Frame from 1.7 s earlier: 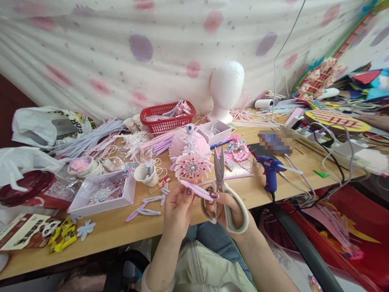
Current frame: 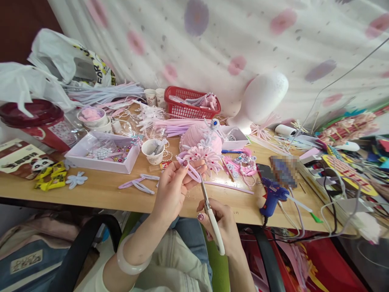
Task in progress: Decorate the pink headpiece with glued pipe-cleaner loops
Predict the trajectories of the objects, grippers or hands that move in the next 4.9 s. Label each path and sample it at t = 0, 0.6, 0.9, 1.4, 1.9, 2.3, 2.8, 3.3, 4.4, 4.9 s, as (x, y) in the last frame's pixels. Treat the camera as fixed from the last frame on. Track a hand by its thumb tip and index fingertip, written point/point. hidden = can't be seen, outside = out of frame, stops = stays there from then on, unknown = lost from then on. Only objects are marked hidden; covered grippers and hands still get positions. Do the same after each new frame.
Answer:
white-handled scissors: (208, 207) (211, 212) stops
pink pipe-cleaner loop: (192, 171) (196, 175) (195, 175) (196, 175) (197, 176) stops
left hand: (194, 162)/(190, 165) (199, 164)/(197, 168) (198, 165)/(197, 168) stops
right hand: (194, 216)/(197, 215) (197, 221)/(201, 222) (196, 221)/(202, 222) (199, 221)/(202, 221) (196, 220)/(205, 224) (199, 219)/(203, 222) (197, 220)/(205, 223) stops

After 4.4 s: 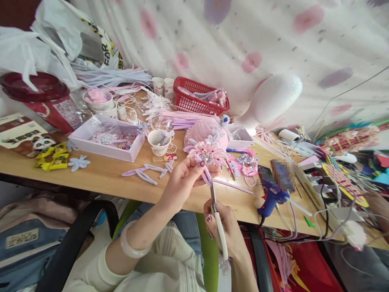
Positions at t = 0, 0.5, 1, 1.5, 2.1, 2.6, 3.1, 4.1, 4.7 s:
white-handled scissors: (216, 210) (215, 208) (216, 210) (215, 209) (216, 210) (226, 204) (235, 211) (228, 196) (214, 196)
pink pipe-cleaner loop: (206, 174) (205, 173) (206, 176) (205, 177) (206, 177) (201, 170) (195, 170) (205, 186) (196, 169)
left hand: (212, 161)/(207, 167) (210, 161)/(207, 166) (213, 163)/(209, 168) (213, 163)/(209, 169) (213, 164)/(208, 170) (202, 160)/(198, 164) (195, 157)/(188, 160) (213, 175)/(206, 170) (199, 159)/(198, 161)
right hand: (203, 215)/(207, 222) (202, 215)/(207, 221) (202, 214)/(208, 221) (201, 214)/(209, 221) (201, 213)/(211, 221) (209, 204)/(210, 203) (222, 209)/(226, 198) (209, 194)/(212, 188) (212, 198)/(197, 201)

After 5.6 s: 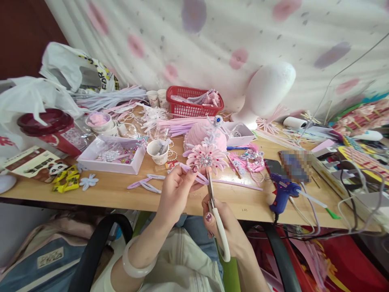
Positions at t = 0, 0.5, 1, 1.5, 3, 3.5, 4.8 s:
white-handled scissors: (213, 206) (215, 208) (214, 207) (214, 210) (219, 207) (219, 207) (223, 209)
pink pipe-cleaner loop: (198, 176) (198, 178) (198, 179) (198, 182) (210, 183) (211, 184) (211, 188)
left hand: (199, 166)/(200, 170) (200, 166)/(201, 171) (202, 169)/(202, 173) (201, 169)/(200, 177) (209, 188)/(198, 200) (208, 189)/(198, 201) (211, 186)/(192, 182)
right hand: (204, 212)/(207, 219) (205, 217)/(206, 217) (201, 212)/(208, 218) (207, 221)/(206, 223) (201, 208)/(206, 207) (201, 208)/(209, 210) (218, 220)/(215, 221)

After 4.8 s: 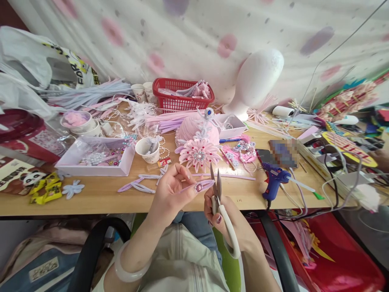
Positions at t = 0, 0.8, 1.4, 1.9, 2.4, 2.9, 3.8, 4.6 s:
white-handled scissors: (218, 204) (217, 202) (240, 189) (239, 188) (239, 188) (218, 197) (211, 199) (233, 197)
pink pipe-cleaner loop: (204, 185) (203, 185) (198, 171) (209, 196) (206, 187) (202, 179) (204, 185) (199, 173)
left hand: (204, 183)/(185, 180) (202, 183)/(183, 181) (194, 172)/(187, 174) (211, 194)/(209, 186) (202, 187)/(203, 185) (199, 178)/(200, 181) (199, 184)/(197, 189) (200, 172)/(195, 178)
right hand: (213, 216)/(211, 215) (207, 209)/(210, 213) (222, 190)/(220, 188) (227, 181)/(223, 182) (226, 184)/(223, 189) (204, 194)/(211, 197) (200, 201)/(204, 198) (215, 196)/(221, 195)

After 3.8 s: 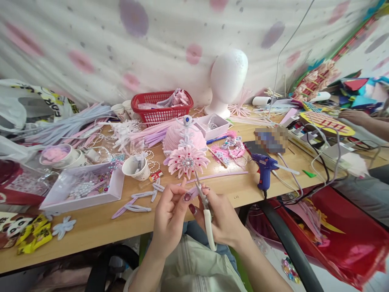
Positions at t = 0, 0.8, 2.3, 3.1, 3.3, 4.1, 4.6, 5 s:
white-handled scissors: (205, 204) (226, 197) (203, 188) stops
pink pipe-cleaner loop: (193, 193) (187, 182) (173, 195) (206, 229) (208, 242) (202, 222) (202, 219) (212, 224)
left hand: (187, 193)/(187, 198) (186, 181)/(184, 187) (171, 203)/(171, 204) (204, 240)/(199, 233) (206, 241)/(205, 240) (192, 226)/(195, 232) (192, 221)/(190, 232) (193, 223)/(193, 233)
right hand: (194, 209)/(197, 205) (208, 200)/(214, 198) (212, 186)/(208, 199) (246, 226)/(236, 244) (216, 225)/(224, 241) (216, 211)/(216, 228) (213, 212)/(224, 231) (211, 217)/(214, 231)

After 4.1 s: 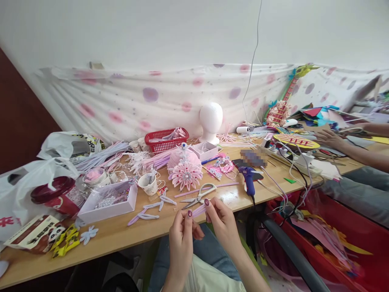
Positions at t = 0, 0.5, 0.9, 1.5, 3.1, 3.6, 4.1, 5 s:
pink pipe-cleaner loop: (198, 211) (198, 209) (204, 210) (203, 213) (199, 196) (205, 190) (192, 187) (184, 195)
right hand: (206, 201)/(209, 217) (205, 203)/(215, 218) (202, 201)/(208, 219) (192, 206)/(196, 228) (206, 189)/(204, 200) (201, 181)/(197, 195) unknown

